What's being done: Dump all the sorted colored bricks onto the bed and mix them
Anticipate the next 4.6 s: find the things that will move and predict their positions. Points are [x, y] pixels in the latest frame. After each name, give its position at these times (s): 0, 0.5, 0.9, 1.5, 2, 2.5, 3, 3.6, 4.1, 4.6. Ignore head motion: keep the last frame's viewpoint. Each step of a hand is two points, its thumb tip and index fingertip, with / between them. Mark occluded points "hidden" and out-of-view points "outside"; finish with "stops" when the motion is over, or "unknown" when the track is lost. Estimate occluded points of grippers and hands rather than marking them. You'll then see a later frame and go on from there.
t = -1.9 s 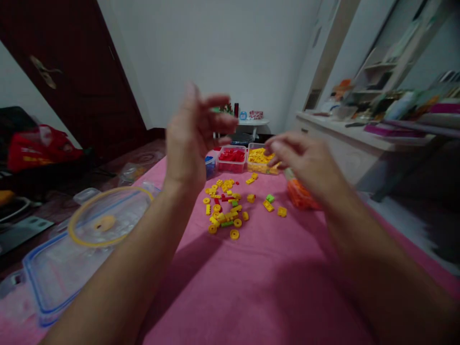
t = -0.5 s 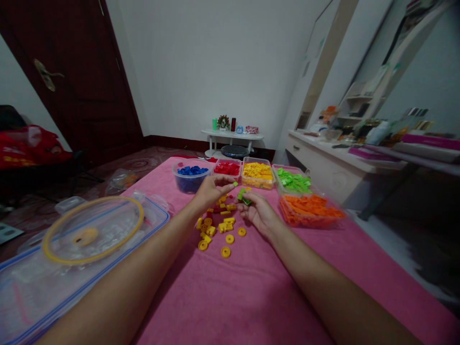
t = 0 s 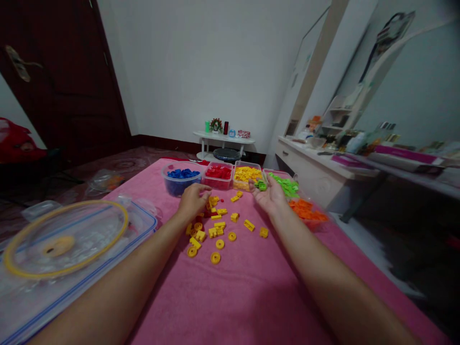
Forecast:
long yellow brick: [236, 196] [236, 196] [235, 196] [246, 171] hidden hidden hidden hidden hidden hidden
left hand: [210, 192]/[212, 189] [214, 199]/[213, 192] [214, 201]/[214, 196] [213, 200]/[215, 199] [206, 195]/[210, 193] [203, 193]/[208, 191] [203, 193]/[208, 191] [200, 191]/[205, 189] stops

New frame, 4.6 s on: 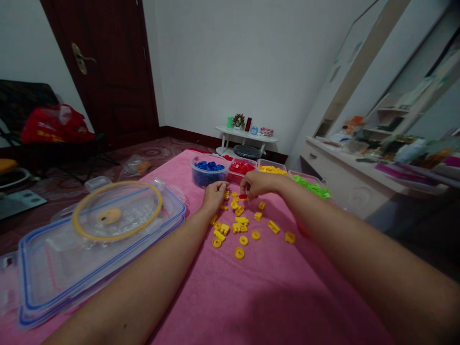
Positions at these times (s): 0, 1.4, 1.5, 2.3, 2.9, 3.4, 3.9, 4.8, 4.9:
left hand: [225, 184]/[230, 184] [226, 186]/[231, 185] [227, 187]/[231, 185] [232, 177]/[239, 182] [237, 187]/[239, 186] [239, 216]/[245, 211] [246, 195]/[245, 197] [242, 185]/[242, 188] [240, 186]/[241, 187]
right hand: [250, 198]/[244, 196] [255, 173]/[255, 169] [260, 194]/[260, 188] [234, 212]/[230, 207] [243, 207]/[241, 205] [262, 229]/[261, 223] [252, 208]/[251, 206] [265, 180]/[267, 177] [268, 172]/[273, 165]

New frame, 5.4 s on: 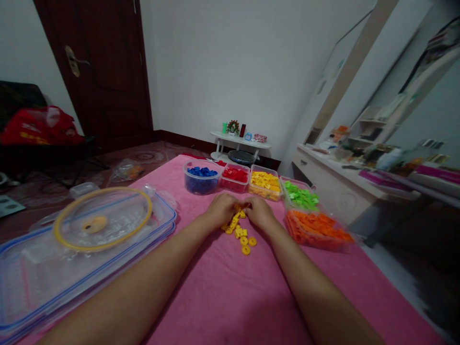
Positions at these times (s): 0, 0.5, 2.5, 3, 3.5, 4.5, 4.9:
handful of yellow bricks: hidden hidden hidden hidden hidden [229, 195] [236, 205]
left hand: [236, 211]/[241, 210] [234, 208]/[238, 202] [237, 201]/[236, 196] [227, 204]/[228, 204] [235, 228]/[237, 218] [236, 206]/[236, 203] [241, 193]/[247, 199]
right hand: [246, 210]/[241, 206] [254, 212]/[246, 209] [264, 166]/[258, 171] [244, 217]/[242, 216] [241, 222]/[245, 221] [253, 208]/[251, 206] [243, 202]/[242, 196]

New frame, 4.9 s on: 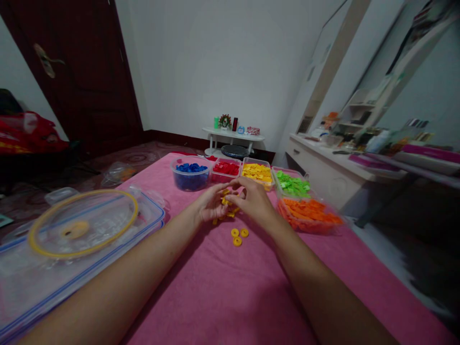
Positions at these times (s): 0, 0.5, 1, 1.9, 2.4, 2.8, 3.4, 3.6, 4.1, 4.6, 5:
handful of yellow bricks: [225, 198] [249, 177] hidden hidden hidden hidden hidden hidden hidden hidden hidden
handful of yellow bricks: hidden hidden hidden [231, 209] [235, 211] [241, 211] [238, 198] [236, 200] [248, 190] [264, 168] hidden
left hand: [230, 186]/[236, 191] [256, 173]/[255, 172] unknown
right hand: [231, 194]/[230, 188] [301, 153]/[297, 154] [274, 166]/[270, 167] [241, 205]/[238, 200] [239, 212]/[234, 211] [240, 213]/[237, 210] [236, 190]/[233, 187] [235, 189]/[234, 180] [301, 155]/[298, 153] [285, 161]/[280, 160] [241, 246]/[235, 221]

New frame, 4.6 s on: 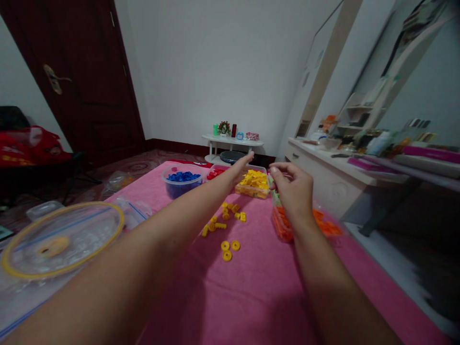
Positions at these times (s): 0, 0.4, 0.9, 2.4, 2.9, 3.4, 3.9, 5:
handful of yellow bricks and wheels: hidden hidden [220, 218] [210, 210] [209, 212] [208, 208] [208, 206] [249, 178]
right hand: [273, 169]/[268, 169] [228, 263]/[224, 234] [236, 231]/[236, 226] [225, 212]/[224, 214] [221, 242]/[213, 241] [215, 228]/[209, 231] [226, 218]/[223, 221] [267, 171]/[264, 172]

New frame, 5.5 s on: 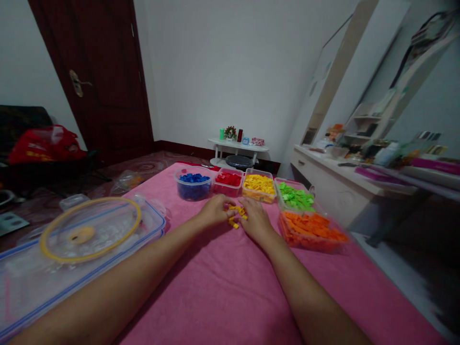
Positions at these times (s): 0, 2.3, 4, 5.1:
handful of yellow bricks: [236, 215] [231, 208] [263, 180] hidden
left hand: [236, 212]/[237, 205] [236, 204]/[240, 205] [264, 167]/[264, 171] [233, 205]/[236, 199]
right hand: [242, 215]/[238, 202] [236, 206]/[233, 202] [252, 224]/[246, 217] [246, 208]/[242, 205]

